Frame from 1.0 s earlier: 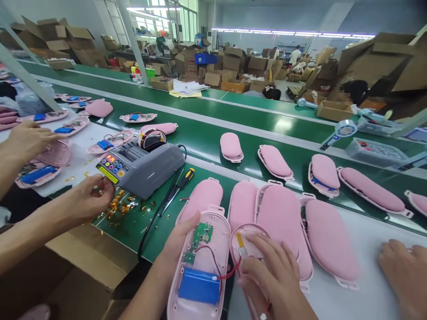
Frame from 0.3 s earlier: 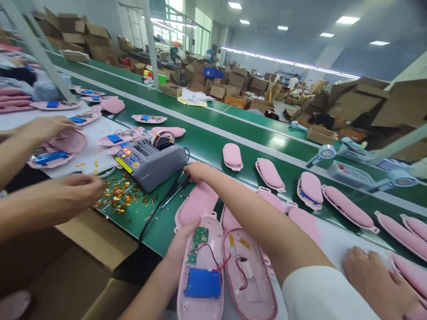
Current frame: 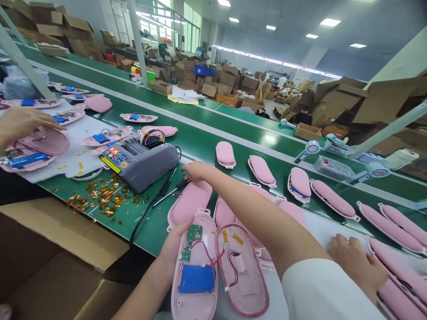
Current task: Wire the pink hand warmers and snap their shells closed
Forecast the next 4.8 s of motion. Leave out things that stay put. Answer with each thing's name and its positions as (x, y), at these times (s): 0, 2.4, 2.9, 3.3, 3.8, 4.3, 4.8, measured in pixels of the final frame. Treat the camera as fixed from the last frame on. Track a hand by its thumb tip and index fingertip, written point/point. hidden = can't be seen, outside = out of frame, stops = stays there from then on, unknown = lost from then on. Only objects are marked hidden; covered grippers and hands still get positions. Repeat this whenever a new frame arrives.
pink hand warmer: (217, 268) (218, 267) (218, 272) (216, 270) (216, 275) (217, 288) (217, 281)
left hand: (197, 217)/(210, 218) (197, 219)/(207, 221) (194, 224)/(203, 224) (190, 222)/(198, 222) (200, 225)/(216, 229) (204, 225)/(224, 233) (209, 226)/(227, 240)

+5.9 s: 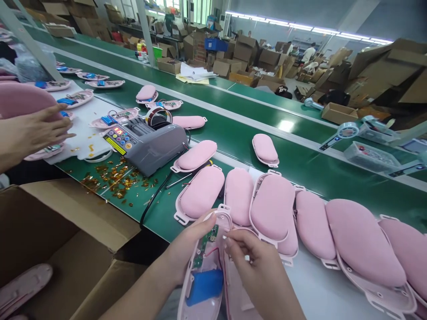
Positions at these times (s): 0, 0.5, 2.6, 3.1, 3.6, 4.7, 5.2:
pink hand warmer: (219, 274) (217, 273) hidden (201, 257) (209, 260) (216, 218) (217, 229)
left hand: (219, 218)/(229, 220) (221, 221)/(225, 210) unknown
right hand: (228, 240)/(219, 243) (226, 248)/(224, 257) unknown

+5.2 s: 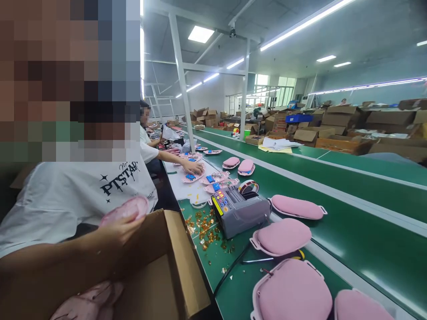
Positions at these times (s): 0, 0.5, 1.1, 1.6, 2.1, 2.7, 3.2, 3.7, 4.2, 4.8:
left hand: (258, 299)/(262, 296) outside outside outside outside outside outside outside outside outside

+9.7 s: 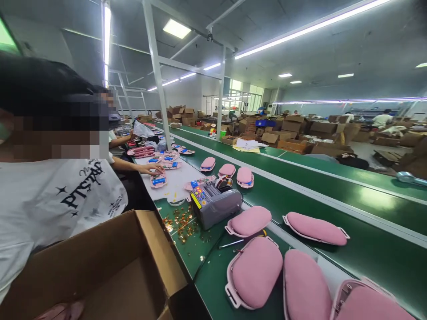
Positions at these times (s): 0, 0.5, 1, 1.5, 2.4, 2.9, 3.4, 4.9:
pink hand warmer: (316, 229) (316, 229) (316, 229) (316, 229) (316, 229) (360, 235) (356, 284) outside

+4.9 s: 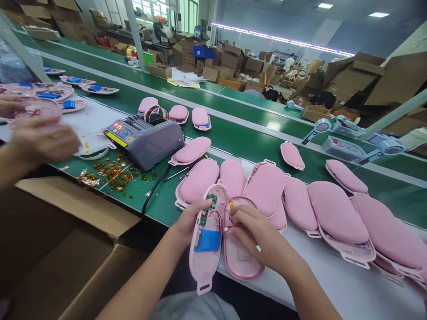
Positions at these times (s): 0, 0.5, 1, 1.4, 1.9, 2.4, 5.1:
pink hand warmer: (225, 237) (224, 241) (222, 240) (222, 243) (223, 242) (224, 239) (220, 226)
left hand: (212, 202)/(226, 209) (214, 208)/(224, 215) (212, 210)/(228, 208) (216, 212)/(231, 200) (214, 205)/(229, 198) (212, 208)/(226, 194) (196, 196)/(209, 201)
right hand: (231, 227)/(233, 234) (223, 212)/(218, 222) (216, 218)/(224, 223) (222, 217)/(221, 222) (224, 208)/(219, 214) (221, 213)/(221, 220) (194, 157)/(189, 153)

